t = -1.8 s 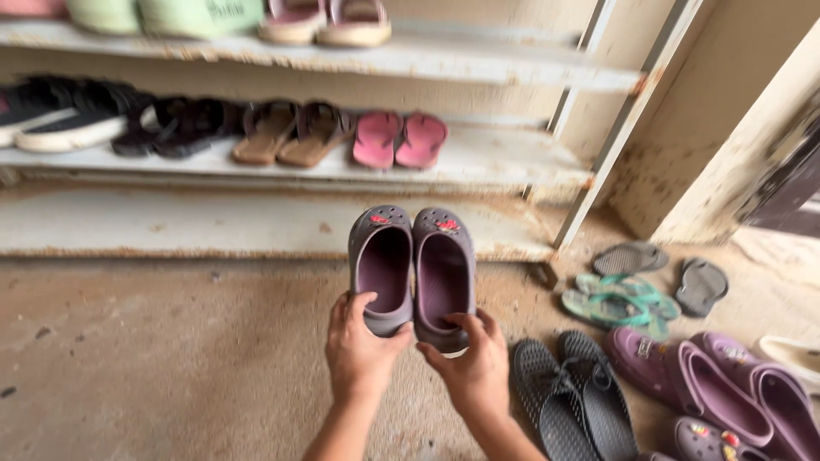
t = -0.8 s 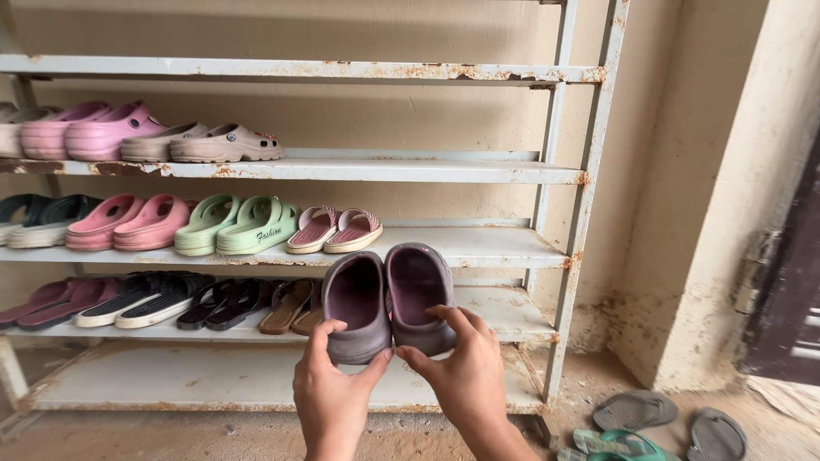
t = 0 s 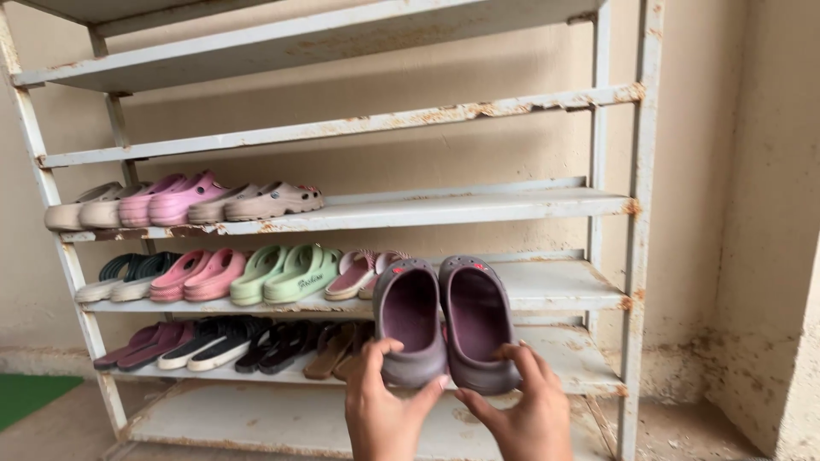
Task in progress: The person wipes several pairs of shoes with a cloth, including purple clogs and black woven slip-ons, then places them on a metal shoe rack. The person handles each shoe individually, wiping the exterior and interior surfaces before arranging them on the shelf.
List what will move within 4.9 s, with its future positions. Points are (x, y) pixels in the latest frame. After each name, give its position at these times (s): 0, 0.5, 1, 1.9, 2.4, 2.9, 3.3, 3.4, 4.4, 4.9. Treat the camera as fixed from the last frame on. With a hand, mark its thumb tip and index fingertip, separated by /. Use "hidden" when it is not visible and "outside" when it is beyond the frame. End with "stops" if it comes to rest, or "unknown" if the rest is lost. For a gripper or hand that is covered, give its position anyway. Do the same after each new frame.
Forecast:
grey-purple clog: (410, 321) (255, 279) (184, 189) (255, 183) (271, 182) (265, 186) (265, 186) (265, 186) hidden hidden
grey-purple clog: (478, 323) (454, 296) (385, 223) (380, 214) (392, 214) (389, 213) (389, 213) (389, 213) (389, 213) hidden
left hand: (442, 381)/(395, 347) (332, 345)/(297, 304) (250, 235)/(224, 214) (282, 211)/(251, 198) (289, 246)/(289, 205) (288, 249)/(291, 209) (310, 290)/(304, 234) (326, 315)/(323, 255) outside outside
right hand: (460, 391)/(502, 343) (363, 348)/(406, 305) (265, 240)/(300, 210) (311, 226)/(321, 193) (316, 253)/(322, 212) (319, 280)/(319, 237) (342, 325)/(354, 268) (359, 342)/(379, 280) outside outside

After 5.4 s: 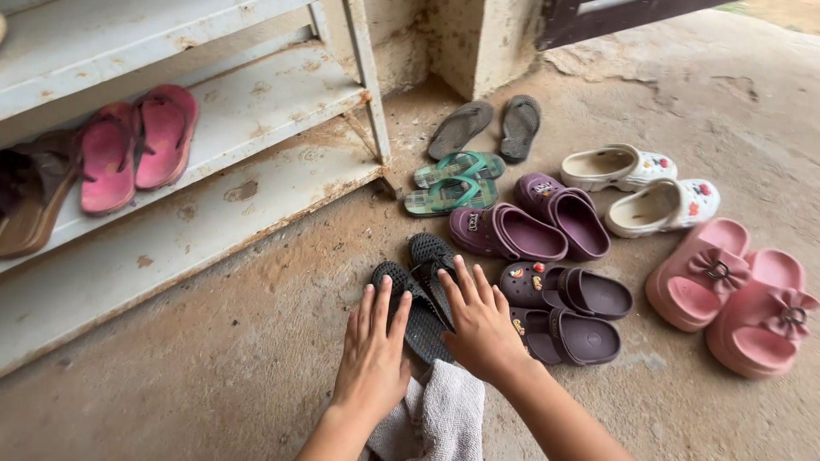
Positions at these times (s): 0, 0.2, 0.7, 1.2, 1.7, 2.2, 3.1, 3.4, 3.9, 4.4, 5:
black woven slip-on shoe: (415, 315) (415, 315) (415, 315) (415, 315) (415, 315) (332, 340) (353, 334) (382, 337) (392, 338) (388, 334) (382, 340)
light grey cloth: (436, 415) (436, 415) (438, 436) (439, 421) (446, 391) (418, 407) (410, 418) (409, 421) (431, 423) (434, 424) (438, 431)
left hand: (401, 355)/(405, 287) (389, 373)/(390, 310) (410, 390)/(407, 344) (406, 389)/(412, 364) (385, 314)/(404, 308) (325, 329)/(342, 335) (352, 333)/(355, 320) (393, 350)/(389, 330) (386, 342)/(382, 328) (381, 337)/(384, 326) (402, 350)/(399, 351)
right hand: (448, 338)/(444, 268) (446, 365)/(439, 306) (440, 383)/(497, 361) (470, 370)/(472, 352) (450, 410)/(455, 374) (451, 408)/(467, 382) (453, 397)/(476, 380) (454, 372)/(475, 360) (417, 399)/(432, 377) (403, 412)/(420, 383) (425, 400)/(440, 380)

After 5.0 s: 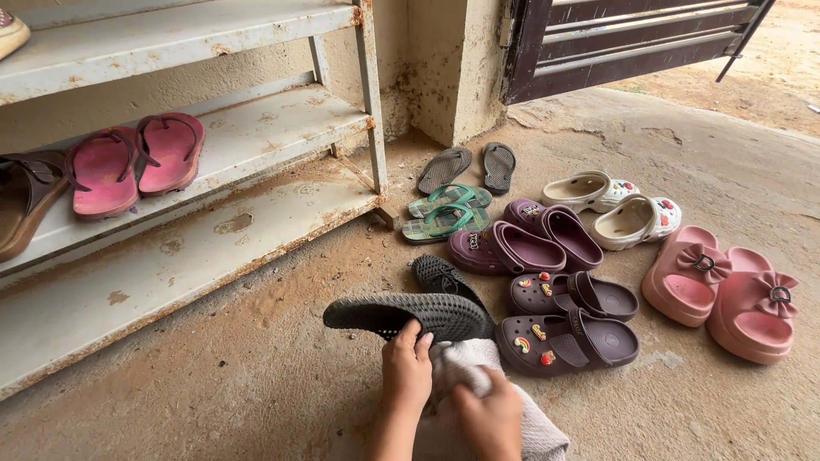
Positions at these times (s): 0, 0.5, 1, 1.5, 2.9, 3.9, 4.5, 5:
black woven slip-on shoe: (407, 318) (400, 334) (391, 330) (393, 348) (388, 313) (329, 291) (360, 312) (353, 329)
light grey cloth: (487, 400) (497, 398) (488, 399) (494, 394) (487, 398) (445, 434) (468, 433) (466, 423)
left hand: (426, 334)/(422, 336) (409, 364)/(425, 354) (407, 350)/(408, 364) (402, 336)/(401, 331) (407, 318)/(395, 329) (357, 319)/(346, 322) (369, 322)/(368, 317) (391, 331)/(364, 319)
right hand: (460, 384)/(471, 363) (470, 374)/(473, 340) (473, 383)/(480, 343) (442, 404)/(439, 355) (420, 377)/(447, 358) (435, 444)/(441, 431) (434, 418)/(449, 385) (445, 400)/(458, 363)

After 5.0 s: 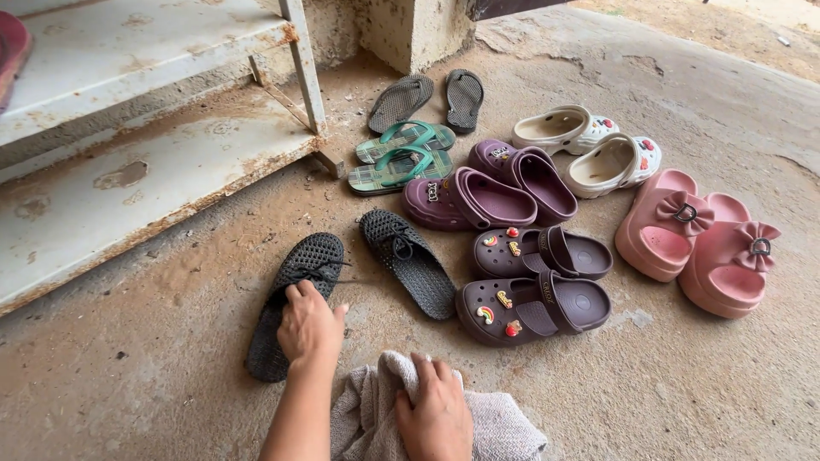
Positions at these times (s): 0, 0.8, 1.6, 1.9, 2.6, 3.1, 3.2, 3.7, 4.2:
black woven slip-on shoe: (407, 262) (407, 262) (411, 257) (408, 246) (420, 295) (370, 336) (372, 340) (345, 326) (347, 345)
light grey cloth: (429, 412) (476, 416) (476, 416) (449, 388) (474, 375) (481, 374) (476, 377) (476, 382) (484, 389)
left hand: (340, 308)/(307, 294) (389, 253)/(403, 256) (384, 249)/(395, 255) (386, 249)/(389, 251) (379, 284)/(408, 280) (412, 308)/(422, 309) (419, 312)/(427, 317) (385, 348)/(398, 345) (403, 329)/(397, 343)
right hand: (404, 395)/(421, 348) (429, 381)/(437, 347) (431, 382)/(442, 350) (453, 369)/(462, 348) (425, 361)/(454, 310) (431, 377)/(458, 316) (405, 406)/(428, 345) (424, 389)/(425, 322) (420, 399)/(443, 332)

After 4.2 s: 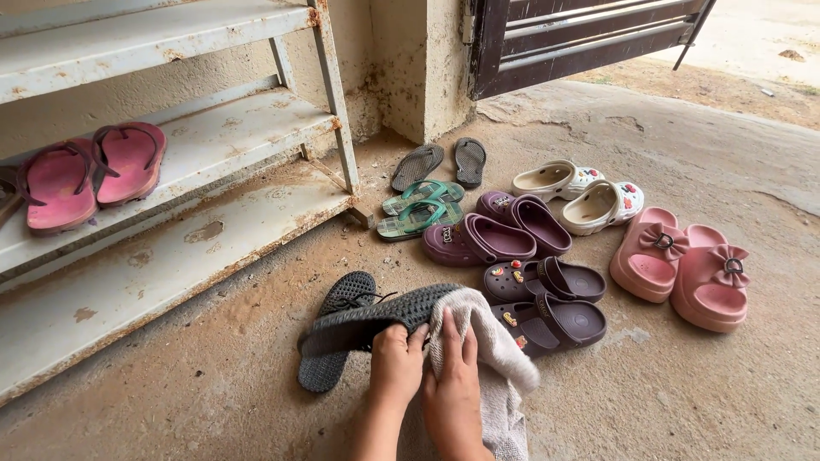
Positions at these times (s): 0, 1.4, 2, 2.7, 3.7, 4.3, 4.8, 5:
black woven slip-on shoe: (382, 323) (391, 298) (396, 309) (381, 298) (388, 298) (383, 289) (382, 295) (391, 300)
light grey cloth: (484, 365) (483, 410) (429, 411) (443, 391) (457, 410) (460, 420) (471, 427) (444, 429)
left hand: (421, 324)/(417, 337) (357, 279)/(377, 276) (330, 312)/(375, 225) (339, 331)/(355, 251) (340, 315)/(376, 259) (341, 307)/(371, 250) (340, 300)/(384, 257) (365, 299)/(410, 267)
right hand: (435, 369)/(448, 316) (422, 374)/(446, 366) (442, 362)/(439, 363) (479, 334)/(469, 322) (462, 365)/(487, 331) (439, 445)/(447, 432) outside (417, 364)/(421, 372)

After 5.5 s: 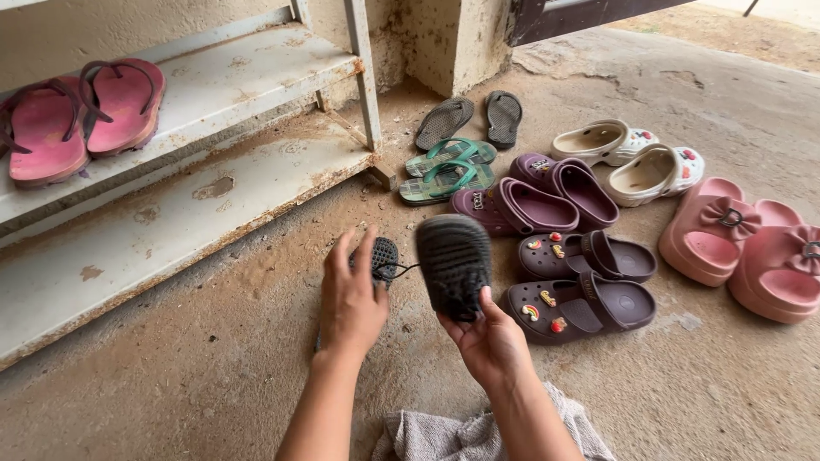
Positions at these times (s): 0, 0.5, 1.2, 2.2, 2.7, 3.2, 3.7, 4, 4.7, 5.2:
black woven slip-on shoe: (372, 275) (354, 295) (379, 235) (348, 264) (348, 278) (355, 256) (386, 318) (339, 298) (326, 288) (316, 267)
black woven slip-on shoe: (455, 269) (467, 262) (480, 250) (516, 268) (494, 243) (495, 244) (435, 311) (504, 282) (530, 273) (538, 252)
left hand: (377, 281)/(371, 227) (358, 272)/(363, 285) (351, 240)/(369, 231) (326, 286)/(335, 277) (340, 293)/(351, 279) (320, 260)/(341, 244) (370, 250)/(391, 288) (311, 261)/(342, 265) (316, 305)/(321, 304) (314, 287)/(325, 260)
right hand: (489, 289)/(463, 285) (490, 281)/(473, 271) (489, 269)/(476, 247) (534, 292)/(520, 272) (499, 270)/(488, 258) (518, 269)/(497, 261) (447, 269)/(438, 279) (527, 267)/(512, 267) (533, 305)/(528, 280) (526, 279)/(517, 257)

